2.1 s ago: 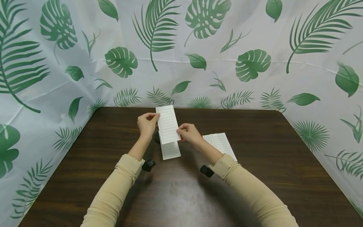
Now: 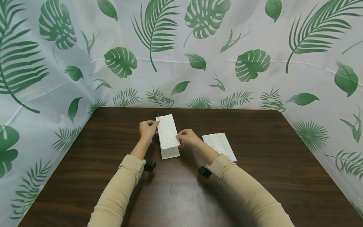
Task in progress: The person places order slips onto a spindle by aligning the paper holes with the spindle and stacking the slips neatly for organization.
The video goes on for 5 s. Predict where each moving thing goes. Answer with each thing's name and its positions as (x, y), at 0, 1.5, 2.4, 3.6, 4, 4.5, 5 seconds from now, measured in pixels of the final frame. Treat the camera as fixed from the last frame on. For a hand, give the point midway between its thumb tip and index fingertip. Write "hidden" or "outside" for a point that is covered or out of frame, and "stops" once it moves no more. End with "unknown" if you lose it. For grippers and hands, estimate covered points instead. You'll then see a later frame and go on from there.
white lined order slip: (168, 131) (168, 143) stops
left hand: (165, 122) (165, 133) stops
right hand: (182, 138) (183, 150) (183, 149) (202, 138) (219, 136) (229, 140) (230, 142)

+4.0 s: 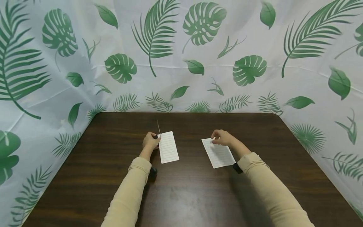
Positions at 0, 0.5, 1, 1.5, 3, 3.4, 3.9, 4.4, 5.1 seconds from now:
white lined order slip: (221, 153) (221, 153) (222, 152) (223, 151) (224, 148) (222, 147) (225, 144) (224, 141) (222, 138)
right hand: (218, 140) (228, 143) (228, 146) (229, 146) (232, 140) (234, 138) (233, 146) (232, 143) (230, 140)

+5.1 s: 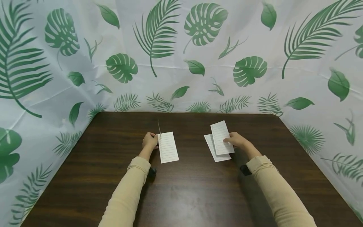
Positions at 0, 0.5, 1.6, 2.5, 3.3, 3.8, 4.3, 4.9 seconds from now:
white lined order slip: (222, 138) (217, 136) (198, 139) (188, 140) (179, 137) (174, 132) (170, 127) (167, 125)
left hand: (162, 135) (159, 134) (176, 132) (188, 135) (177, 129) (172, 123) (167, 117) (164, 114)
right hand: (230, 141) (225, 138) (206, 141) (196, 142) (192, 149) (187, 144) (183, 139) (180, 136)

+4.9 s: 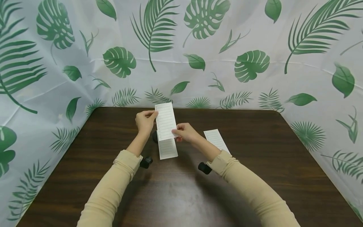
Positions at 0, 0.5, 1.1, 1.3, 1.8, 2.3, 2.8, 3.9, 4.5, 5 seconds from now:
white lined order slip: (166, 122) (166, 122) (165, 124) (165, 124) (165, 124) (165, 124) (165, 125) (166, 135) (166, 140) (167, 141)
left hand: (163, 111) (163, 112) (163, 114) (162, 114) (163, 115) (163, 114) (163, 115) (164, 125) (165, 130) (164, 132)
right hand: (180, 133) (179, 133) (179, 135) (179, 135) (179, 136) (178, 136) (178, 138) (179, 146) (181, 151) (180, 152)

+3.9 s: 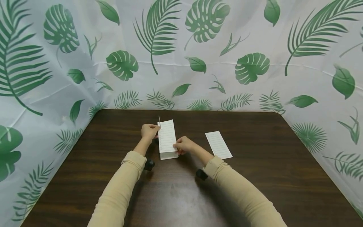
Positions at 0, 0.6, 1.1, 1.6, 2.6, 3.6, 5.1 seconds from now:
white lined order slip: (167, 136) (167, 141) (168, 142) stops

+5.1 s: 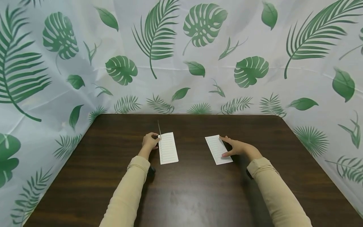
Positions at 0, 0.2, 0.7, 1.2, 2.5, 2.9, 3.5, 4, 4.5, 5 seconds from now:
white lined order slip: (218, 149) (218, 150) (219, 150) (219, 145) (223, 143) (223, 141) (223, 140) (218, 139) (212, 140) (202, 141)
right hand: (226, 146) (227, 148) (227, 149) (228, 148) (235, 141) (231, 146) (235, 146) (231, 144) (223, 144) (214, 145)

